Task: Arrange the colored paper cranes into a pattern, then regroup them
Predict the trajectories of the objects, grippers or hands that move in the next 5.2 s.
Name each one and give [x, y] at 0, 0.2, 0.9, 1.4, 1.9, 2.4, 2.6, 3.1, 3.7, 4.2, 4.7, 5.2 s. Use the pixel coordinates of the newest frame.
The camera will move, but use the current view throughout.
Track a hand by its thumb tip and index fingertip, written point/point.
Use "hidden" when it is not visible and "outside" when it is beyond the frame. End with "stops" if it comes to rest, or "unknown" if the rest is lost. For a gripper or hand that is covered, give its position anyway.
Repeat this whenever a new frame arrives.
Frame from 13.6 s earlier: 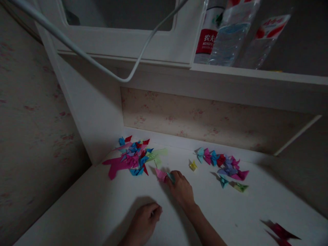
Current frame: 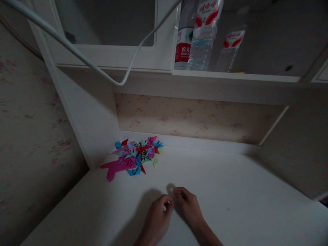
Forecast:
left hand: [172, 200]/[175, 203] [180, 187]/[181, 192] [178, 188]/[179, 191] [176, 189]/[177, 195] stops

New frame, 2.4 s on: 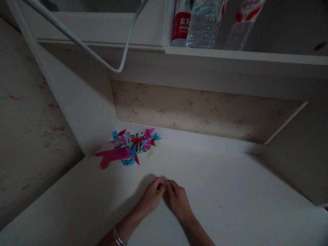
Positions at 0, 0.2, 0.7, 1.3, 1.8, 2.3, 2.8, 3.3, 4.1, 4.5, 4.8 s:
left hand: [165, 183]/[166, 188] [165, 182]/[167, 187] [166, 182]/[167, 188] [166, 183]/[166, 188] [165, 184]/[166, 188] [165, 184]/[166, 188] [165, 184]/[166, 189] [165, 184]/[166, 189] [165, 184]/[166, 189] [166, 184]/[167, 189] [157, 180]/[160, 183]
right hand: [167, 182]/[162, 185] [168, 182]/[163, 185] [168, 182]/[163, 186] [167, 182]/[163, 187] [167, 183]/[162, 188] [168, 183]/[162, 187] [168, 182]/[163, 187] [168, 182]/[162, 187] [168, 183]/[163, 188] [168, 182]/[163, 188] [159, 170]/[155, 174]

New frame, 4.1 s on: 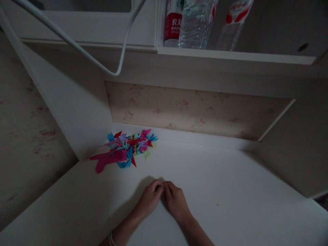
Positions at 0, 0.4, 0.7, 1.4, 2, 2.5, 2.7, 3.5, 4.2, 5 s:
blue paper crane: [124, 164] [124, 164] [124, 164] [123, 168] [164, 178] [168, 187] [168, 187] [168, 185] [169, 186] [192, 144]
left hand: [162, 185]/[163, 190] [163, 185]/[164, 190] [154, 181]/[157, 185] [157, 183]/[160, 182] [155, 178]/[157, 177] [163, 187]/[162, 188] [164, 188]/[163, 190] [164, 185]/[161, 191] [164, 188]/[163, 193] [163, 183]/[164, 189]
right hand: [165, 184]/[160, 189] [165, 184]/[160, 189] [156, 171]/[152, 175] [131, 166]/[128, 169] [172, 179]/[170, 184] [177, 185]/[174, 184] [176, 186]/[174, 183] [175, 186]/[174, 194] [177, 180]/[175, 188] [194, 143]/[195, 143]

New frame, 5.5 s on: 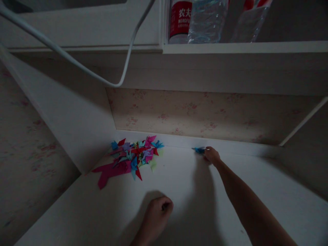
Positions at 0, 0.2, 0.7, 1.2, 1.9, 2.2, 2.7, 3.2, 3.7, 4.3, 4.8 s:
lavender paper crane: [148, 154] [148, 154] [148, 154] [148, 154] [159, 173] [166, 185] [186, 209] [190, 216] [190, 217] [198, 196] [207, 173]
left hand: [171, 204]/[175, 210] [171, 204]/[174, 210] [173, 208]/[176, 213] [149, 167]/[150, 165] unknown
right hand: [204, 148]/[206, 148] [205, 149]/[207, 148] [217, 201]/[214, 200] [204, 209]/[197, 208] [202, 210]/[196, 210] [200, 213]/[196, 212] [194, 220]/[186, 213] [197, 216]/[189, 216] [196, 216]/[190, 216] [192, 221]/[187, 226] [188, 228]/[181, 233]

